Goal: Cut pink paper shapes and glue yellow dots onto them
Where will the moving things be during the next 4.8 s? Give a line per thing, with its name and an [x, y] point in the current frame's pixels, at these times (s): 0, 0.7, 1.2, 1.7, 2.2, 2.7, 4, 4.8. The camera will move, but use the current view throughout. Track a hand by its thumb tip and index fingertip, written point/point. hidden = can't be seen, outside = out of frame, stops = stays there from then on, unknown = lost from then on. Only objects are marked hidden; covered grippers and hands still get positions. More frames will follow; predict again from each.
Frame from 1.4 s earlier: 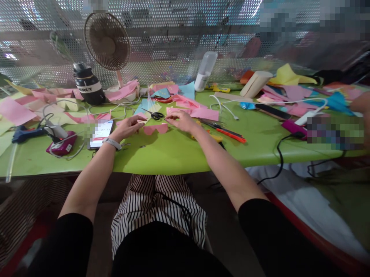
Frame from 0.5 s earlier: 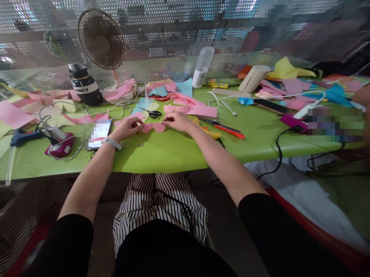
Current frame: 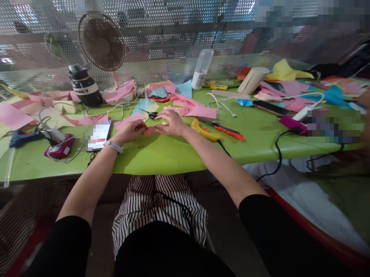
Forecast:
plain pink paper glasses: [154, 129] [155, 124] [155, 128] [157, 128] [157, 127] [157, 127] [155, 125] [155, 121]
left hand: [146, 130]/[146, 130] [149, 119]/[149, 120] [152, 122]/[151, 125] [154, 123]/[153, 125] [151, 122]/[151, 125] [153, 123]/[154, 119] [154, 123]/[154, 122] [151, 123]/[152, 118]
right hand: [152, 127]/[155, 122] [151, 120]/[155, 125] [151, 122]/[157, 124] [152, 120]/[156, 121] [155, 119]/[155, 120] [153, 120]/[153, 122] [154, 120]/[150, 120] [156, 117]/[153, 118]

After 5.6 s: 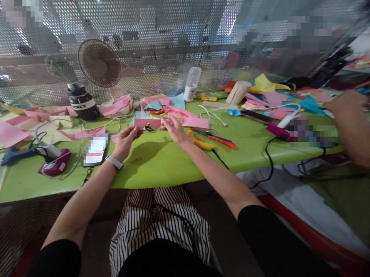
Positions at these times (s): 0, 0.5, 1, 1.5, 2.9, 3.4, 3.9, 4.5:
plain pink paper glasses: [147, 123] [149, 126] [149, 139] [149, 142] [150, 140] [147, 135] [151, 134] [154, 131]
left hand: [139, 128]/[139, 128] [140, 129]/[141, 132] [144, 139]/[141, 140] [144, 142]/[140, 145] [143, 141]/[141, 140] [143, 135]/[141, 127] [143, 131]/[145, 131] [137, 129]/[140, 128]
right hand: [162, 119]/[160, 119] [158, 124]/[158, 125] [158, 133]/[156, 133] [157, 138]/[157, 137] [155, 136]/[153, 134] [150, 133]/[151, 136] [151, 131]/[152, 136] [155, 129]/[155, 133]

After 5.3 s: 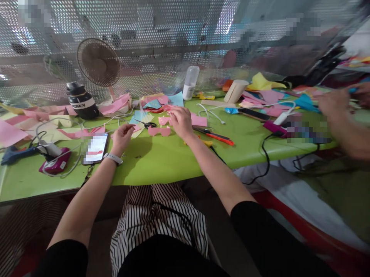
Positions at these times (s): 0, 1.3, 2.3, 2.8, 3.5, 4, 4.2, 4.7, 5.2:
plain pink paper glasses: [160, 131] [163, 119] [163, 129] stops
pink paper glasses with yellow dots: [166, 121] [166, 121] [166, 121] [166, 121] [170, 106] [167, 110] [167, 113] stops
thin yellow paper strip: hidden hidden hidden hidden [158, 96] [156, 130] stops
left hand: [134, 128]/[135, 127] [142, 134]/[144, 134] [157, 109]/[157, 110] [164, 117]/[162, 116] [154, 90]/[150, 93] [145, 123]/[141, 128] [144, 123]/[140, 129] [142, 124]/[139, 130] [145, 126]/[142, 132]
right hand: [171, 113]/[166, 114] [175, 120]/[172, 124] [184, 116]/[181, 119] [188, 113]/[184, 116] [192, 110]/[189, 112] [173, 111]/[172, 112] [169, 114]/[168, 115] [165, 107]/[163, 108] [162, 132]/[165, 136]

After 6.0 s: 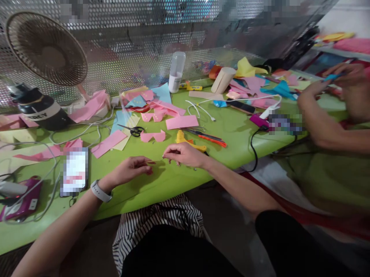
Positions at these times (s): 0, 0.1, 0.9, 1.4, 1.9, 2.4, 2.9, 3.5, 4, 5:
thin yellow paper strip: [156, 160] [155, 160] [131, 155] [130, 146] [130, 146] [128, 152] [131, 155] [141, 160] [136, 172] [133, 156]
black scissors: [132, 129] [132, 129] [132, 129] [132, 131] [134, 115] [151, 149] [147, 152] [146, 146] [145, 150] [145, 151]
left hand: [154, 171]/[157, 166] [156, 170]/[158, 164] [138, 146]/[142, 151] [132, 145]/[136, 149] [132, 145]/[135, 149] [132, 146]/[133, 150] [131, 154]/[129, 144] [139, 161]/[135, 152] [141, 165]/[141, 156] [135, 158]/[134, 151]
right hand: [162, 158]/[163, 160] [162, 157]/[163, 159] [212, 132]/[213, 133] [138, 137]/[141, 136] [135, 121]/[138, 116] [151, 155]/[156, 159] [147, 157]/[152, 162] [141, 159]/[148, 150] [141, 162]/[149, 153] [145, 162]/[149, 154]

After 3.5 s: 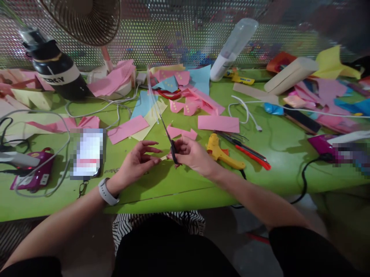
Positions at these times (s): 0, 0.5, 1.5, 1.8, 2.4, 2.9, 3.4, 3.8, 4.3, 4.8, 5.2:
thin yellow paper strip: [163, 158] [155, 171] [154, 151] [154, 150] [151, 145] [152, 146] [153, 148] stops
black scissors: [172, 144] [170, 148] [170, 150] [170, 152] [173, 149] [173, 161] stops
left hand: [161, 161]/[157, 146] [162, 165]/[162, 153] [157, 155]/[155, 144] [155, 152]/[153, 150] [152, 147]/[152, 150] [152, 150]/[154, 152] [154, 151]/[155, 151] [153, 152]/[155, 152] [153, 152]/[155, 151] [153, 152]/[155, 152] [154, 153]/[155, 157]
right hand: [165, 160]/[172, 148] [164, 162]/[173, 152] [168, 164]/[172, 153] [168, 167]/[172, 156] [173, 160]/[176, 157] [171, 175]/[178, 167] [171, 177]/[178, 168] [170, 178]/[178, 170] [169, 178]/[179, 170] [169, 177]/[179, 170] [169, 172]/[180, 170]

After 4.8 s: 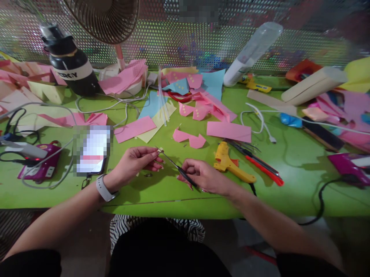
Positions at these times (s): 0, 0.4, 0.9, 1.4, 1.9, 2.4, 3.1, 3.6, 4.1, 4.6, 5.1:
right hand: [174, 182]/[184, 176] [174, 177]/[185, 176] [175, 176]/[185, 175] [177, 174]/[187, 174] [176, 179]/[185, 177] [176, 179]/[186, 176] [176, 180]/[186, 177] [175, 177]/[185, 176] [176, 174]/[185, 175] [177, 178]/[186, 178] [176, 180]/[185, 177]

